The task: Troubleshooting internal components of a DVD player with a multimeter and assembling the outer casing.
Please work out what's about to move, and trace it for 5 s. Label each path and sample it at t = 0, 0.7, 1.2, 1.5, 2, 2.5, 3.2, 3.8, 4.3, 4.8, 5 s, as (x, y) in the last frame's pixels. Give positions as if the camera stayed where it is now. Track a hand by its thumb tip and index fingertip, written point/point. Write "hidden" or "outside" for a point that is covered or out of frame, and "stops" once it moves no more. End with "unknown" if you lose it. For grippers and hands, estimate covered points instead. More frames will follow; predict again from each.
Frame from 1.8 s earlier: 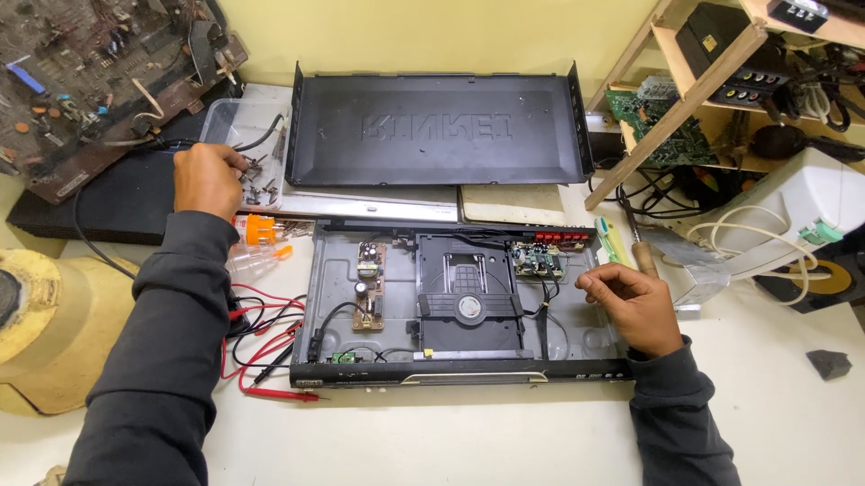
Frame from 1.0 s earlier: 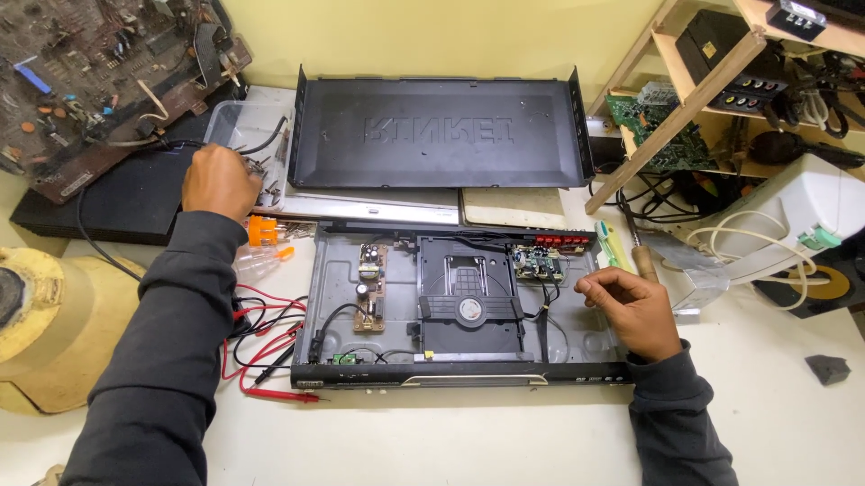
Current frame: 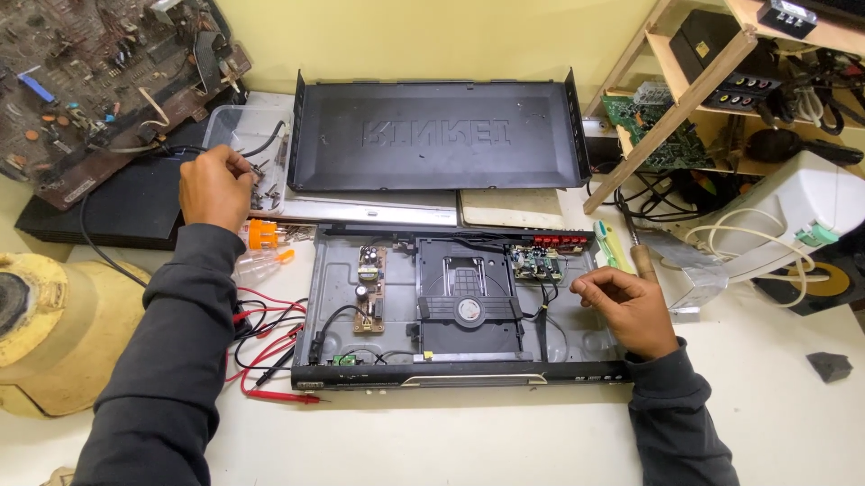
open DVD player chassis: (461, 306) (461, 306) (461, 306) (461, 306) (461, 306) (461, 306) (461, 306) (461, 306) (465, 305) (468, 278) (470, 275)
red-handled screwdriver: hidden hidden hidden (648, 322) (648, 322) (648, 322) (642, 325) (630, 293) (619, 300) (624, 284) (626, 281)
small screw: (257, 170) (256, 160) (263, 158) (276, 161) (316, 199) (332, 240) (338, 277) (336, 278) (336, 280) (343, 253) (346, 247)
left hand: (246, 180)/(246, 175) (251, 166)/(250, 152) (262, 165)/(258, 140) (269, 161)/(275, 151) (315, 207)/(317, 191) (324, 246)/(335, 231) (332, 282)/(337, 274) (330, 280)/(336, 269) (333, 284)/(333, 272) (341, 257)/(342, 245) (344, 249)/(345, 239)
right hand: (577, 283)/(577, 288) (577, 281)/(577, 286) (561, 289)/(561, 290) (470, 369)/(467, 346) (330, 454)/(314, 445) (412, 383)/(407, 377) (631, 312)/(637, 299) (610, 289)/(617, 281) (596, 292)/(605, 279) (606, 271)/(614, 263) (607, 267)/(614, 262)

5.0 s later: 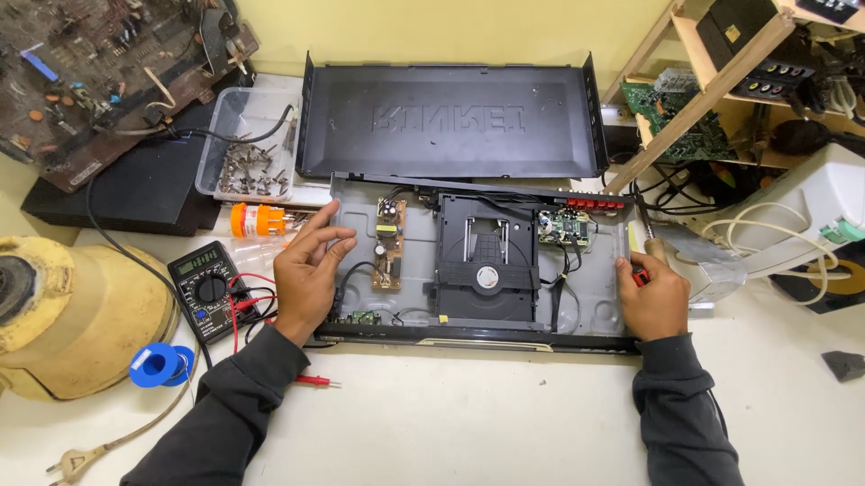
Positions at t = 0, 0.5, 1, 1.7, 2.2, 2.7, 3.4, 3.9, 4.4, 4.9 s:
left hand: (353, 239)/(354, 229) (353, 240)/(357, 232) (373, 304)/(388, 300) (372, 299)/(387, 299) (371, 305)/(389, 304) (369, 309)/(388, 304) (367, 295)/(383, 292) (372, 305)/(384, 308) stops

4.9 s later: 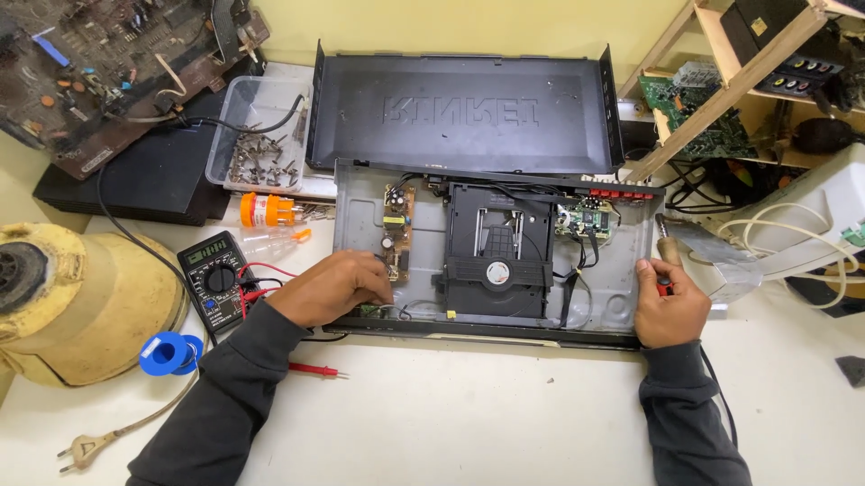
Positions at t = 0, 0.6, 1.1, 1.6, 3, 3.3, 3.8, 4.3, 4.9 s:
left hand: (385, 298)/(393, 308) (385, 299)/(394, 309) (380, 295)/(387, 311) (384, 304)/(392, 317) (369, 293)/(387, 289) (361, 250)/(324, 206) (385, 308)/(325, 213) stops

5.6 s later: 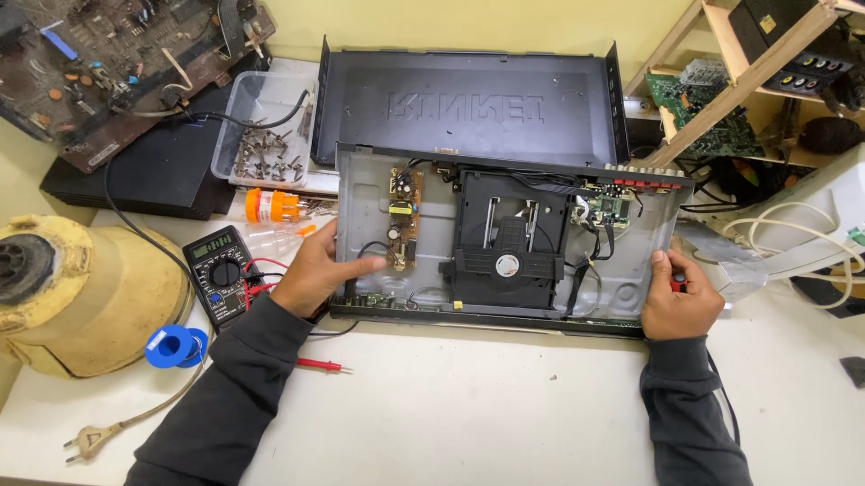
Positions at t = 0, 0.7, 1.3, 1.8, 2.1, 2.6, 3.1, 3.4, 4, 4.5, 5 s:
red-handled screwdriver: (677, 283) (714, 271) (422, 273) (412, 282) (408, 284) hidden hidden hidden hidden hidden hidden
left hand: (381, 265)/(376, 225) (384, 251)/(376, 229) (394, 251)/(377, 239) stops
right hand: (660, 253)/(669, 252) (715, 284)/(716, 240) (428, 281)/(427, 255) (420, 287)/(417, 263) (418, 290)/(411, 268) (396, 309)/(375, 285) (397, 302)/(378, 291) (397, 299)/(381, 287) (403, 299)/(386, 298) (397, 305)/(387, 305) (393, 308)/(384, 303)

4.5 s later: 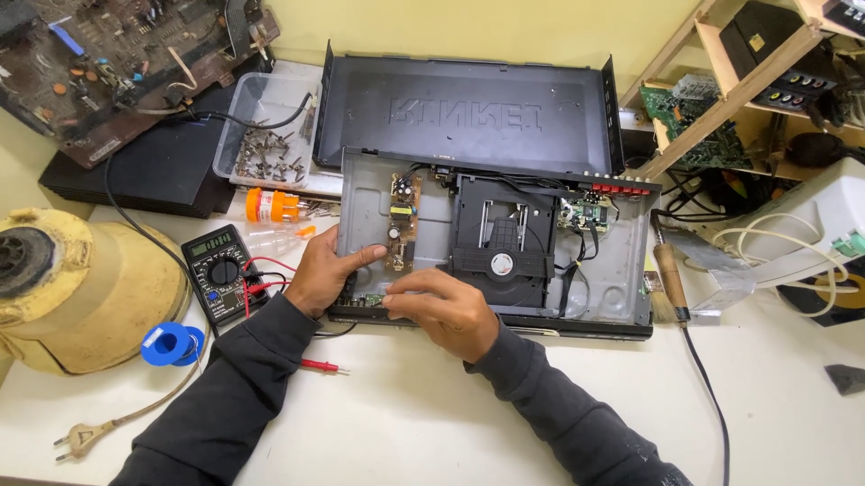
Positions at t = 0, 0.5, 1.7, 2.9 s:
right hand: (395, 303)/(386, 303) (391, 305)/(383, 300) (394, 309)/(383, 312) (393, 307)/(378, 320)

